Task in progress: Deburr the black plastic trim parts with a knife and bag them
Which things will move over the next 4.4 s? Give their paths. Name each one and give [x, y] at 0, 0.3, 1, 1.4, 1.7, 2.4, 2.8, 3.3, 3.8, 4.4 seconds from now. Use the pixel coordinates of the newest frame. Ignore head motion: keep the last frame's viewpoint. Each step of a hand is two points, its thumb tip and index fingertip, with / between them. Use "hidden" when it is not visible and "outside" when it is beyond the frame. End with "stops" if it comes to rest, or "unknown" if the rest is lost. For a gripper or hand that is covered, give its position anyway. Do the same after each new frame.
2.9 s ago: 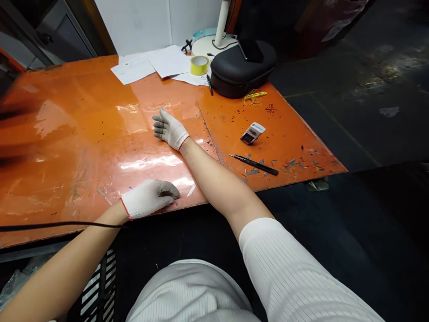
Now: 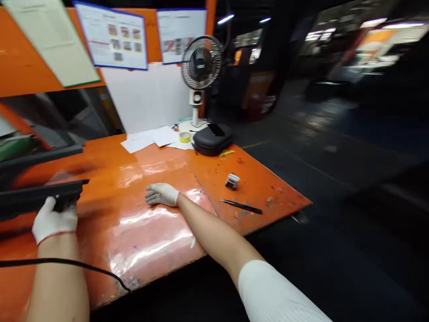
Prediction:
black craft knife: [242, 207] [242, 207] [213, 246] [213, 286] [220, 284] [235, 280] [246, 282] [251, 278] [260, 286] [290, 306]
long black plastic trim part: [39, 199] [66, 225] [34, 266] [69, 264] [88, 261] [108, 256] [121, 255] [129, 254] [136, 261] [136, 260]
left hand: [65, 187]/[58, 197] [130, 220]/[123, 220] [157, 265]/[155, 249] [166, 276]/[154, 255] [178, 274]/[167, 250] [196, 275]/[182, 243] [205, 277]/[190, 245] [215, 275]/[205, 254] [229, 286]/[213, 266] [251, 285]/[230, 264]
right hand: [147, 184]/[148, 191] [165, 205]/[165, 203] [213, 251]/[208, 232] [216, 279]/[202, 268] [222, 276]/[205, 268] [234, 274]/[214, 267] [242, 277]/[227, 270] [252, 276]/[229, 271] [261, 285]/[231, 272] [259, 307]/[263, 261]

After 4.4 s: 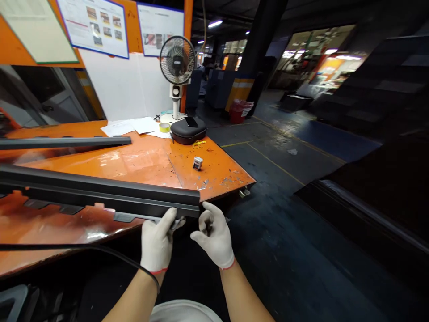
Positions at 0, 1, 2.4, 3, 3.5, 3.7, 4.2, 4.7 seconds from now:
black craft knife: [208, 226] [240, 201] [171, 224] [169, 223] [168, 223] [171, 223] [170, 222] [168, 222]
long black plastic trim part: [97, 193] [115, 186] [115, 200] stops
left hand: [181, 211]/[174, 206] [115, 187]/[114, 181] [135, 209]/[127, 196] stops
right hand: [190, 231]/[200, 206] [237, 178]/[236, 187] [160, 212]/[159, 217] [159, 211]/[156, 215] [157, 210]/[155, 215] [160, 211]/[159, 216] [158, 211]/[157, 216] [158, 211]/[155, 216]

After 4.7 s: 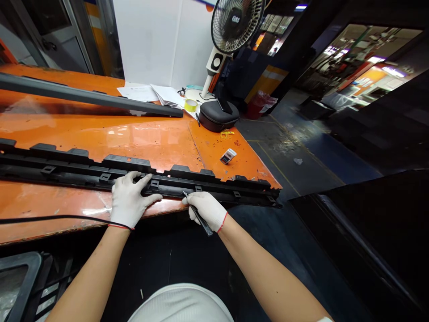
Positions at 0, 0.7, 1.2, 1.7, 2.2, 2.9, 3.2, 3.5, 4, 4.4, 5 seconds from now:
black craft knife: [198, 215] [197, 217] [191, 194] [217, 199] [205, 222] [203, 221] [203, 220] [198, 227] [196, 199] [216, 197] [171, 219]
long black plastic trim part: [135, 176] [135, 176] [150, 180] [164, 184] [162, 185] [162, 185] [161, 185] [162, 185] [187, 187] [206, 186] [206, 186]
left hand: [158, 192]/[150, 176] [158, 193]/[150, 176] [150, 186]/[141, 174] [128, 177]/[111, 158] [130, 178]/[111, 157] [130, 178]/[111, 157] [131, 177]/[112, 156] [129, 177]/[110, 159] [130, 179]/[112, 161] [83, 171]/[41, 153] unknown
right hand: [187, 201]/[183, 205] [186, 202]/[185, 208] [183, 197]/[185, 196] [218, 198]/[209, 202] [195, 205]/[193, 211] [194, 206]/[190, 210] [192, 205]/[189, 210] [186, 213]/[181, 219] [191, 199]/[190, 196] [208, 197]/[207, 195] [163, 206]/[160, 212]

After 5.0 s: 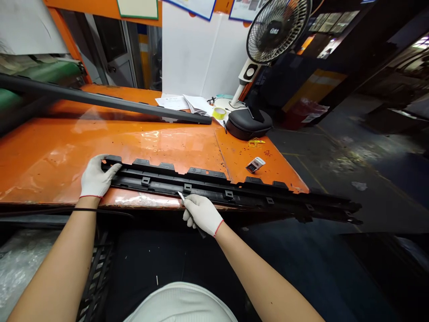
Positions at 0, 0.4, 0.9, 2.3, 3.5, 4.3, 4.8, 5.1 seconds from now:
black craft knife: [191, 214] [190, 213] [187, 200] [186, 194] [171, 215] [168, 212] [169, 211] [165, 194]
right hand: [184, 201]/[182, 205] [181, 202]/[180, 209] [188, 200]/[183, 193] [187, 197]/[183, 189] [162, 200]/[160, 206] [161, 199]/[157, 205] [158, 202]/[157, 209] [164, 200]/[157, 195]

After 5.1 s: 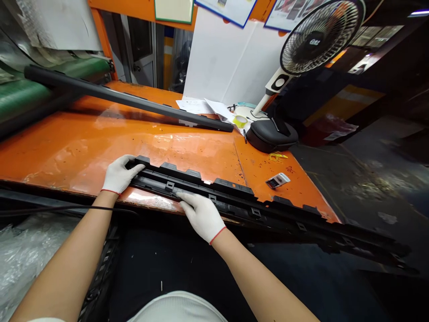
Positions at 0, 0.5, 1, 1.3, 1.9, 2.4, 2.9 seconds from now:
black craft knife: [181, 198] [181, 200] [181, 200] [184, 194] [149, 216] [130, 205] [128, 203]
long black plastic trim part: [245, 205] [244, 205] [245, 205] [243, 208] [232, 206] [226, 205] [222, 206]
left hand: [143, 165]/[138, 162] [143, 165]/[138, 162] [144, 165]/[138, 162] [142, 166]/[138, 162] [128, 172]/[132, 164] stops
right hand: [180, 204]/[173, 198] [183, 201]/[177, 195] [181, 201]/[176, 194] [187, 198]/[183, 189] [142, 202]/[141, 207] [127, 194]/[122, 196] [124, 193]/[119, 196]

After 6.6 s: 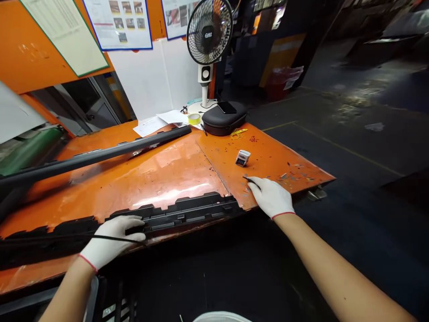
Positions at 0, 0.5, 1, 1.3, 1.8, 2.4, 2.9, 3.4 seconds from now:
black craft knife: [253, 182] [250, 181] [250, 181] [249, 180] [241, 181] [229, 173] [228, 175] [229, 177]
long black plastic trim part: [117, 231] [143, 224] stops
long black plastic trim part: [94, 157] [111, 155] [135, 170] [135, 168] [133, 177] [131, 189] stops
left hand: [143, 227]/[142, 220] [137, 155]/[127, 142] [161, 163]/[157, 155] [159, 168]/[157, 161] unknown
right hand: [250, 183]/[248, 181] [249, 181]/[250, 185] [248, 181]/[249, 182] [246, 180]/[247, 174] [241, 181]/[240, 184] [227, 172]/[224, 173] [228, 174]/[224, 174] [229, 178]/[227, 177]

